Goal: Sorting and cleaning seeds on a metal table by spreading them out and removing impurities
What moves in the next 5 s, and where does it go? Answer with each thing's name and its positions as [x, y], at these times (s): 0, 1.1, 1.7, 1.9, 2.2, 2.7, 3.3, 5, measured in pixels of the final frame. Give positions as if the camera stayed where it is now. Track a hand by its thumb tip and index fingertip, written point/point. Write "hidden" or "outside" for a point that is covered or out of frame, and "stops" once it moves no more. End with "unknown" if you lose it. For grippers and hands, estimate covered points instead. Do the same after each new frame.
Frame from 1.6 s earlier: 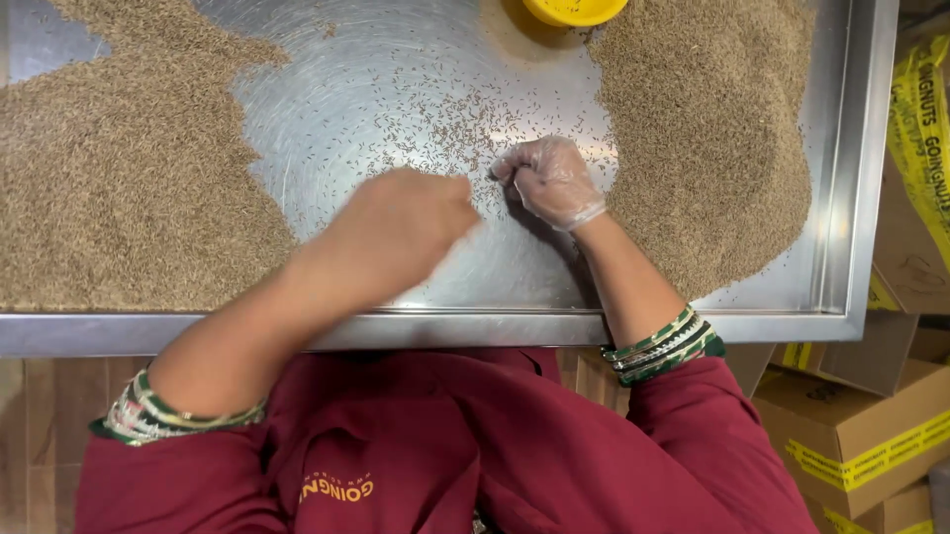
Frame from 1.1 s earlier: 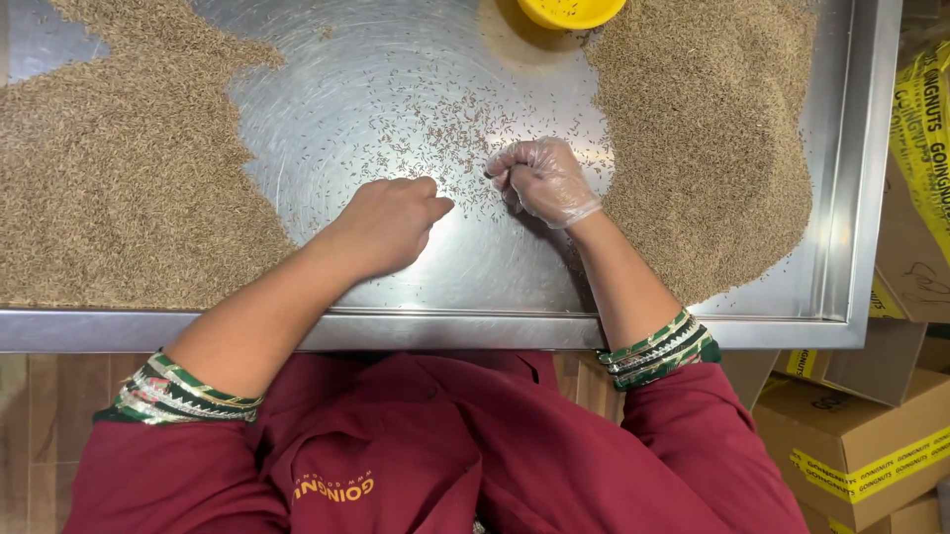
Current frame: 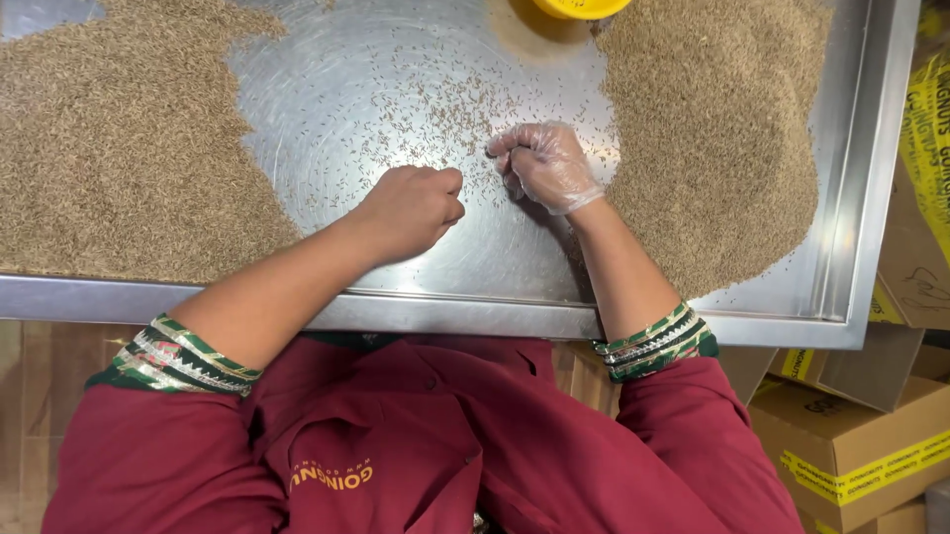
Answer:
small batch of brown seeds: [445, 119] [445, 119] [445, 119] [445, 119] [445, 119] [445, 119] [445, 119] [419, 150]
left hand: [454, 211]/[441, 224] [461, 219]/[454, 215] [465, 171]/[461, 175] [507, 96]/[501, 94] [572, 19]/[571, 23] unknown
right hand: [515, 158]/[490, 157] [512, 153]/[489, 153] [513, 143]/[492, 139] [512, 141]/[494, 143] [508, 137]/[486, 135] [509, 127]/[486, 126] [519, 228]/[524, 239] [404, 272]/[400, 240]

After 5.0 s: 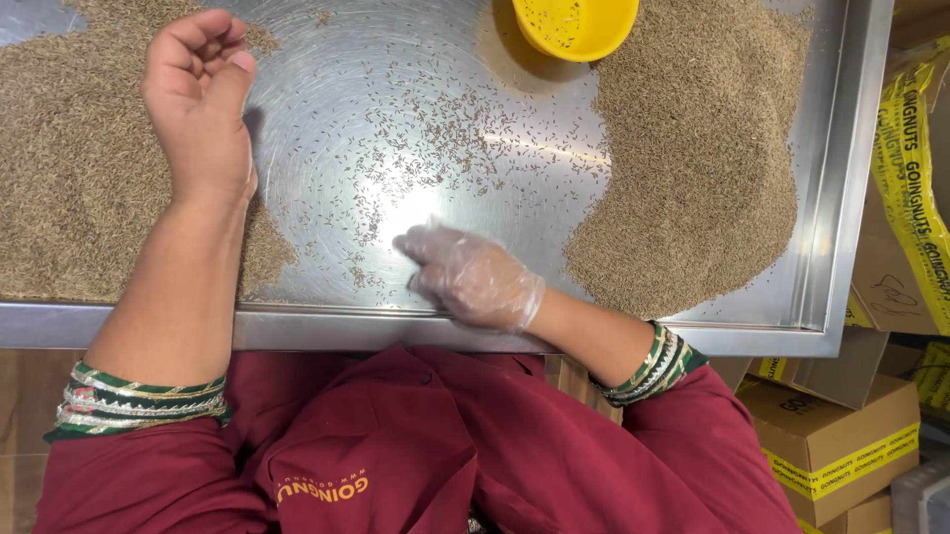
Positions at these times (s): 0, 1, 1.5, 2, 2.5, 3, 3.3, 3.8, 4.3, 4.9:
small batch of brown seeds: [430, 156] [405, 150] [395, 157] [390, 155] [381, 163] [388, 163] [382, 205] [346, 231] [260, 250] hidden
left hand: [250, 58]/[221, 19] [250, 56]/[231, 25] [244, 53]/[226, 23] [244, 52]/[228, 22] [236, 43]/[218, 13] [244, 53]/[229, 22] [243, 47]/[235, 23] [231, 41]/[223, 14] stops
right hand: [414, 275]/[407, 244] [430, 204]/[433, 147] [439, 211]/[491, 135] [450, 185]/[481, 113] [463, 169]/[511, 107] [451, 139]/[503, 69] [357, 120]/[388, 30] [455, 301]/[435, 199] [239, 274]/[219, 193] [282, 134]/[292, 41]

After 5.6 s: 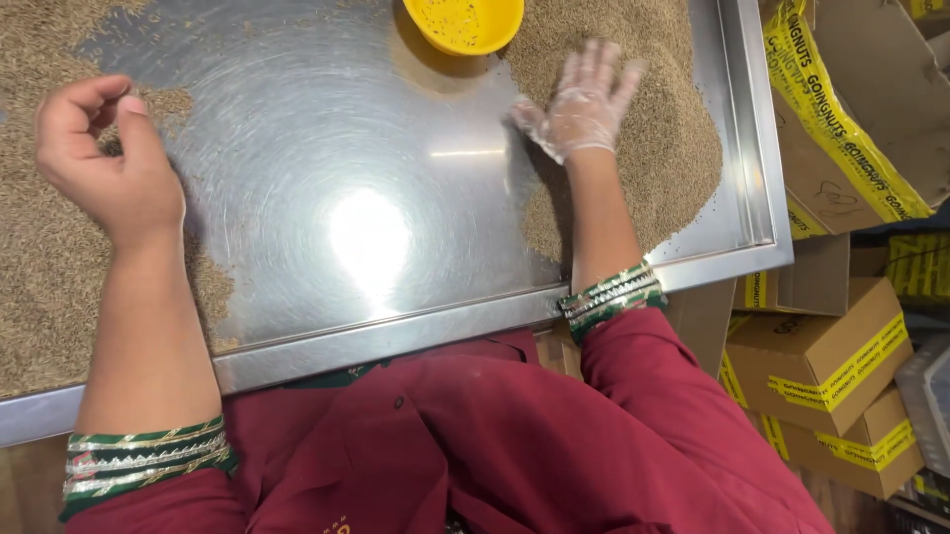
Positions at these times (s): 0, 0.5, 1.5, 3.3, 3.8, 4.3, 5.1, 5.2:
small batch of brown seeds: hidden [563, 87] [346, 183] stops
left hand: [126, 105]/[123, 85] [127, 110]/[124, 92] [138, 106]/[139, 113] [264, 193]/[262, 182] [218, 147]/[214, 138] [196, 136]/[192, 131] [251, 184]/[245, 171] [275, 207]/[274, 196]
right hand: [512, 98]/[568, 48] [547, 78]/[536, 71] [449, 143]/[431, 129] [390, 313]/[375, 319] [456, 229]/[456, 240] [384, 254]/[390, 252] [407, 240]/[393, 234] [410, 237]/[392, 235]

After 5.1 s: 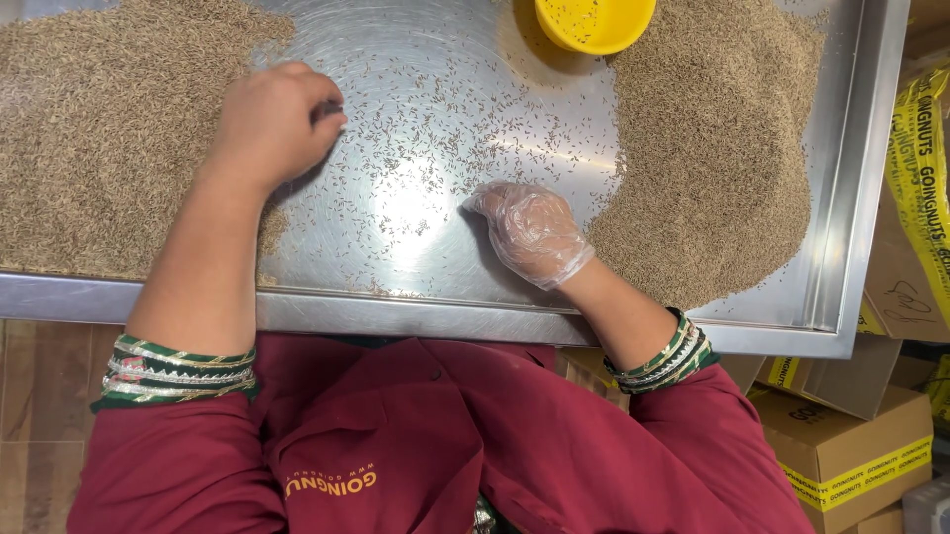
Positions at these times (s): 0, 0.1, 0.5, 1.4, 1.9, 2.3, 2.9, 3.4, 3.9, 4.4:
small batch of brown seeds: [445, 148] [445, 148] [436, 148] [430, 144] [431, 129] [390, 160] [375, 174] [337, 271] [323, 224] [257, 241]
left hand: [344, 120]/[341, 106] [362, 149]/[362, 138] [333, 75]/[316, 103] [322, 61]/[316, 73] [397, 155]/[402, 150] [299, 39]/[305, 35] [309, 44]/[314, 41] [283, 32]/[291, 32] [325, 68]/[330, 65] [323, 55]/[325, 56]
right hand: [476, 216]/[463, 206] [481, 214]/[463, 207] [464, 208]/[456, 219] [436, 236]/[430, 172] [470, 165]/[482, 111] [447, 191]/[453, 128] [469, 120]/[520, 51] [309, 255]/[254, 152] [465, 289]/[452, 196] [238, 236]/[228, 176]

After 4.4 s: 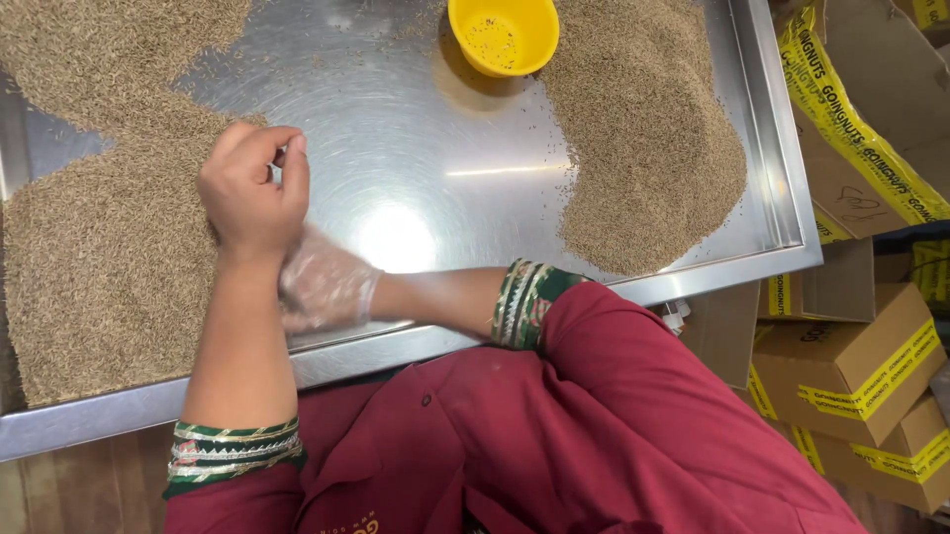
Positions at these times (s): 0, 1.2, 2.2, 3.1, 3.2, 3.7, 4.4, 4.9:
small batch of brown seeds: hidden [592, 138] [455, 161] [425, 169] stops
left hand: [301, 138]/[302, 139] [298, 136]/[304, 142] [284, 136]/[292, 140] [372, 192]/[390, 182] [370, 191]/[389, 176] [371, 191]/[389, 179] [372, 193]/[390, 181] [380, 157]/[388, 161]
right hand: [259, 311]/[238, 262] [587, 132]/[580, 129] [504, 127]/[485, 112] [494, 182]/[471, 158] [494, 183]/[471, 157] [491, 184]/[469, 159] stops

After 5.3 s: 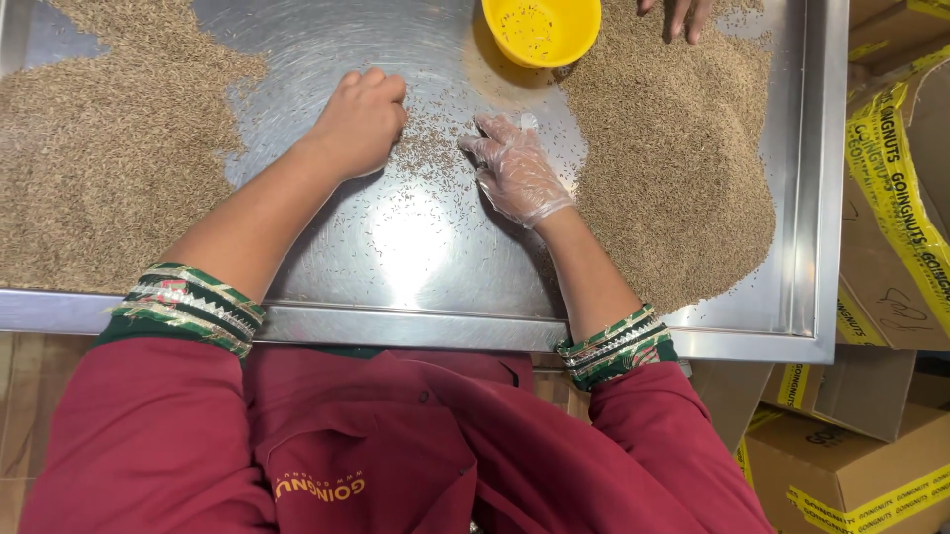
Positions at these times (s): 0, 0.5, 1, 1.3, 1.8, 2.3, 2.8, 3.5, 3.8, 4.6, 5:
left hand: [380, 122]/[383, 131] [455, 22]/[455, 33] [390, 135]/[385, 135] [391, 141]/[390, 139] [386, 132]/[384, 145] outside [517, 0]/outside outside/[414, 6] unknown
right hand: [484, 173]/[460, 138] [479, 172]/[456, 136] [476, 173]/[458, 134] [474, 173]/[455, 134] [472, 170]/[452, 131] [470, 164]/[451, 127] [469, 165]/[451, 124] [488, 127]/[477, 107] [499, 160]/[485, 167] [415, 302]/[403, 292] [408, 292]/[402, 292]

